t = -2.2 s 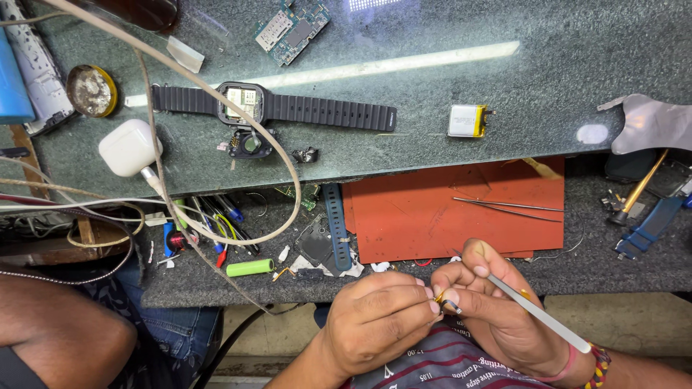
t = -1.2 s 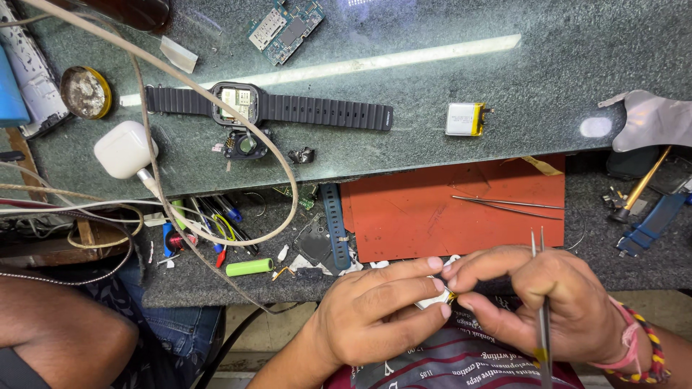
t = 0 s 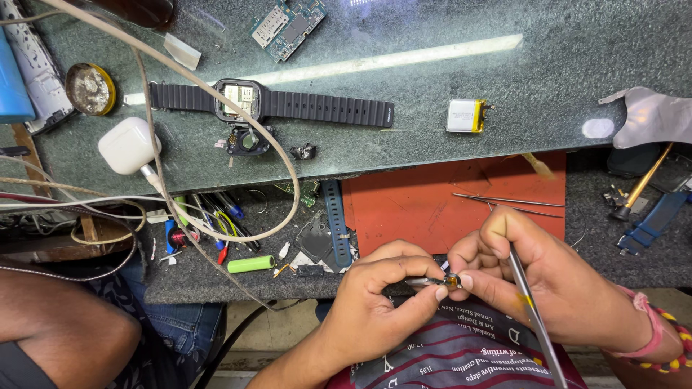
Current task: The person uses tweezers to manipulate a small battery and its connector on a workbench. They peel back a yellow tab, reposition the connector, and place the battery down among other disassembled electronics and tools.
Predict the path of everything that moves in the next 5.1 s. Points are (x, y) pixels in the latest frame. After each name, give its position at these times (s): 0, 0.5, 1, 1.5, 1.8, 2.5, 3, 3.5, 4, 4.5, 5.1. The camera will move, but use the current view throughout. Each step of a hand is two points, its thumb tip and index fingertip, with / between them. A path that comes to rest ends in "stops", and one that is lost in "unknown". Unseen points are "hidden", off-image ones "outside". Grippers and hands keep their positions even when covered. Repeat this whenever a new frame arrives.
silver pouch battery with wires: (426, 282) (426, 279) (425, 288) (434, 278) (441, 279) (425, 280) (415, 261) (434, 277) (437, 278) (441, 280) (445, 280)
flat steel tweezers: (532, 308) (530, 304) (523, 301) (542, 302) (548, 298) (557, 286) (495, 275) (573, 275) (547, 283) (559, 270) (545, 293)
piece of yellow tape: (453, 282) (454, 279) (454, 282) (456, 279) (461, 288) (475, 239) (457, 228) stops
left hand: (437, 295)/(441, 278) (442, 290)/(436, 273) (445, 299)/(439, 286) (444, 296)/(447, 284) (443, 301)/(448, 295) (437, 294)/(423, 267) (427, 277)/(417, 242) (445, 291)/(438, 273) (449, 293)/(443, 273) (448, 297)/(441, 278) (449, 297)/(442, 279)
right hand: (470, 278)/(491, 263) (475, 279)/(506, 259) (474, 285)/(509, 270) (483, 281)/(520, 263) (487, 281)/(519, 264) (500, 250)/(547, 246) (472, 260)/(472, 247) (483, 255)/(528, 242) (472, 272)/(510, 248) (477, 272)/(504, 244) (474, 281)/(510, 249)

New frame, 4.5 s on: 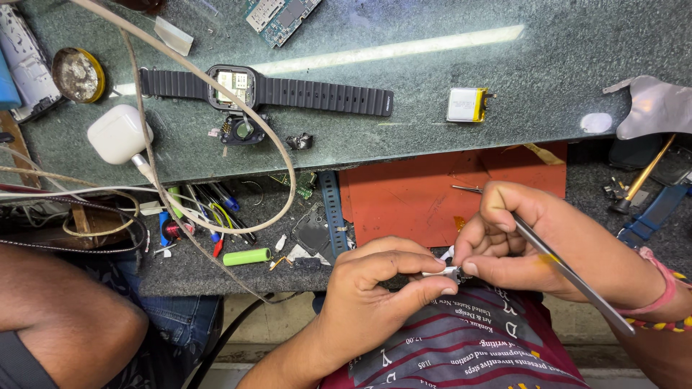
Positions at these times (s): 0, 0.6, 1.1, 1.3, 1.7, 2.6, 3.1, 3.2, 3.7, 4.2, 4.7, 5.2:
silver pouch battery with wires: (440, 272) (444, 273) (439, 269) (441, 266) (439, 262) (401, 154) (399, 148) stops
flat steel tweezers: (559, 263) (545, 285) (560, 270) (562, 264) (542, 267) (550, 173) (538, 154) (536, 152) (536, 153) (501, 191) (618, 210) (606, 218)
left hand: (448, 289)/(440, 270) (448, 289)/(442, 271) (433, 299)/(436, 288) (434, 295)/(436, 286) (437, 287)/(433, 278) (409, 178)/(397, 166) (407, 172)/(397, 158) (407, 172)/(397, 158) (413, 170)/(400, 157) (413, 170)/(399, 155) (406, 178)/(392, 156) (390, 200)/(382, 190)
right hand: (477, 265)/(504, 236) (474, 274)/(511, 241) (482, 253)/(512, 233) (477, 257)/(508, 231) (475, 255)/(506, 219) (490, 151)/(555, 149) (483, 128)/(540, 126) (485, 127)/(541, 125) (490, 117)/(543, 120) (456, 154)/(498, 173) (572, 155)/(630, 171) (561, 176)/(612, 191)

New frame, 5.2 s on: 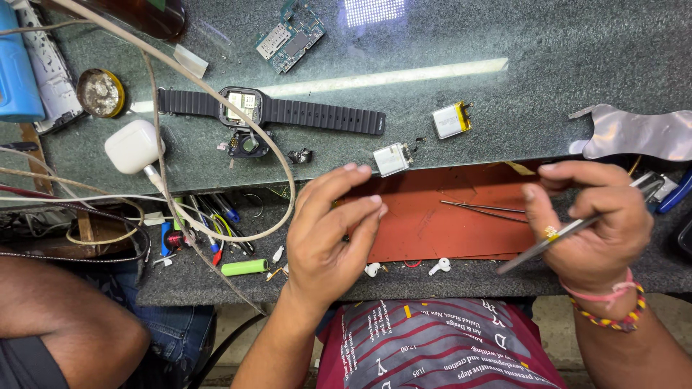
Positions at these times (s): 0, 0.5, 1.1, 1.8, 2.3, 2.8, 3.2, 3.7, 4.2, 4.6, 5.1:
flat steel tweezers: (573, 228) (527, 223) (532, 241) (535, 243) (530, 243) (522, 244) (523, 257) (478, 206) (493, 231) (528, 264) (484, 265)
round yellow tin of brown flux: hidden hidden hidden outside outside outside outside outside outside (292, 256) (365, 250)
left hand: (382, 208)/(375, 197) (343, 252)/(332, 252) (341, 261)/(333, 260) (329, 265)/(319, 265) (288, 269)/(278, 270) (76, 280)/(55, 272) outside outside outside (336, 268)/(228, 232) (392, 274)/(302, 227)
right hand: (534, 191)/(577, 204) (486, 192)/(522, 201) (498, 218)/(505, 205) (511, 240)/(490, 204) (510, 239)/(486, 198) (502, 240)/(471, 203) (491, 249)/(455, 228) (461, 241)/(466, 200) (495, 229)/(470, 219) (519, 273)/(473, 244) (445, 265)/(450, 249)

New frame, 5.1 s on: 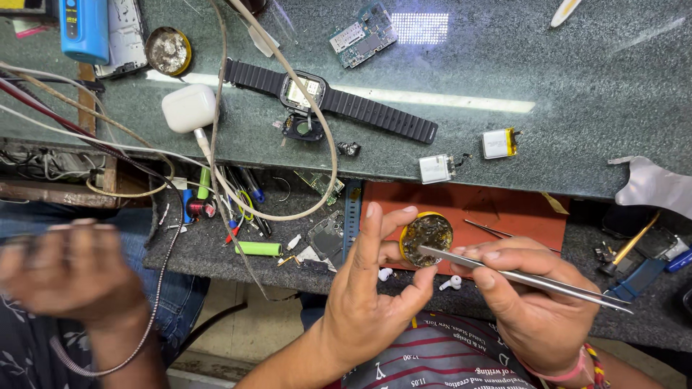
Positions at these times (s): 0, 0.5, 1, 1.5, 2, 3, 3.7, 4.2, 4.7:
silver pouch battery with wires: (436, 169) (436, 169) (436, 169) (436, 169) (436, 169) (462, 223) (465, 232) stops
flat steel tweezers: (521, 278) (504, 270) (501, 243) (531, 249) (576, 243) (569, 273) (556, 275) (584, 281) (572, 297)
round yellow tin of brown flux: (426, 239) (424, 241) (407, 233) (271, 162) (271, 147) stops
left hand: (429, 272)/(372, 205) (427, 272)/(376, 211) (413, 263)/(348, 200) (290, 182)/(220, 151) (352, 202)/(343, 186) (463, 242)/(474, 211) (460, 250)/(477, 227) stops
right hand: (481, 273)/(490, 258) (464, 265)/(467, 254) (498, 247)/(487, 238) (521, 254)/(525, 244) (556, 247)/(568, 240) (534, 272)/(565, 274) (520, 276)/(548, 277) (547, 275)/(571, 274) (520, 278)/(544, 284)

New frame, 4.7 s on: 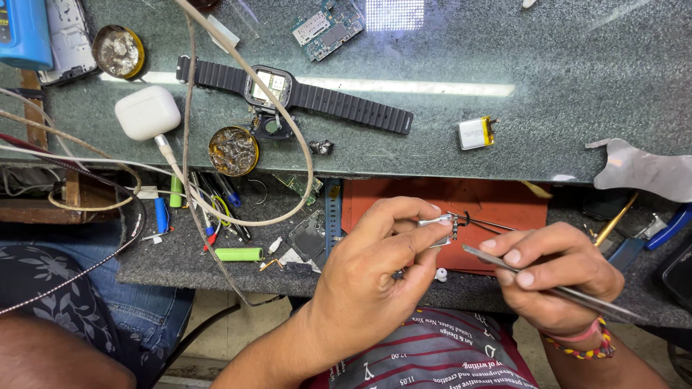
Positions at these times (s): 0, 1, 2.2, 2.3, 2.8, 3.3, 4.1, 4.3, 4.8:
silver pouch battery with wires: (437, 230) (434, 233) (436, 238) (438, 238) (438, 240) (435, 243) (438, 251) stops
flat steel tweezers: (551, 285) (536, 308) (511, 281) (514, 285) (518, 285) (510, 282) (514, 287) (521, 287) (513, 282)
left hand: (435, 252)/(447, 225) (433, 254)/(443, 230) (434, 262)/(446, 235) (434, 262)/(449, 235) (434, 263)/(449, 236) (434, 264)/(446, 237) (438, 269)/(446, 222) stops
right hand: (500, 269)/(524, 274) (497, 270)/(490, 267) (477, 251)/(468, 251) (481, 248)/(472, 253) (485, 249)/(473, 250) (482, 249)/(466, 252) (481, 245)/(465, 233) (491, 240)/(475, 228) (479, 246)/(471, 239)

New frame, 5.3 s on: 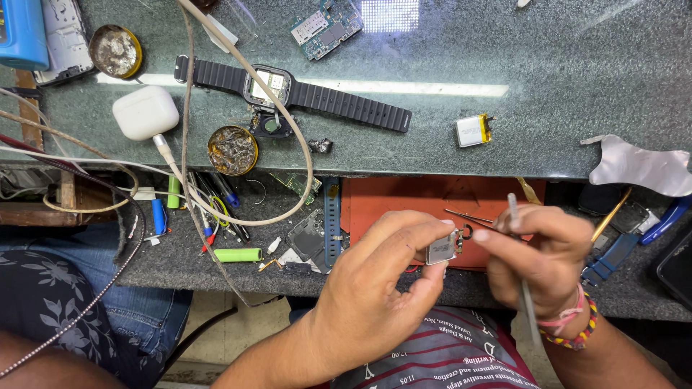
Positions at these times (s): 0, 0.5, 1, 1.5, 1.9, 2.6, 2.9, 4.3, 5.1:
silver pouch battery with wires: (441, 247) (444, 245) (457, 257) (450, 257) (453, 261) (451, 257) (449, 257) (463, 244) (444, 180)
flat steel tweezers: (526, 281) (572, 238) (556, 269) (581, 272) (534, 291) (539, 293) (531, 293) (530, 279) (570, 273)
left hand: (439, 266)/(448, 222) (442, 264)/(448, 217) (454, 281)/(459, 230) (447, 279)/(453, 227) (449, 284)/(460, 233) (449, 280)/(455, 229) (446, 278)/(451, 227) (450, 262)/(457, 234) (435, 201)/(440, 154)
right hand: (489, 236)/(481, 234) (553, 241)/(567, 241) (524, 269)/(547, 277) (537, 267)/(563, 272) (488, 254)/(477, 239) (489, 273)/(492, 273) (486, 255)/(472, 271) (469, 260)/(458, 249) (547, 233)/(513, 236)

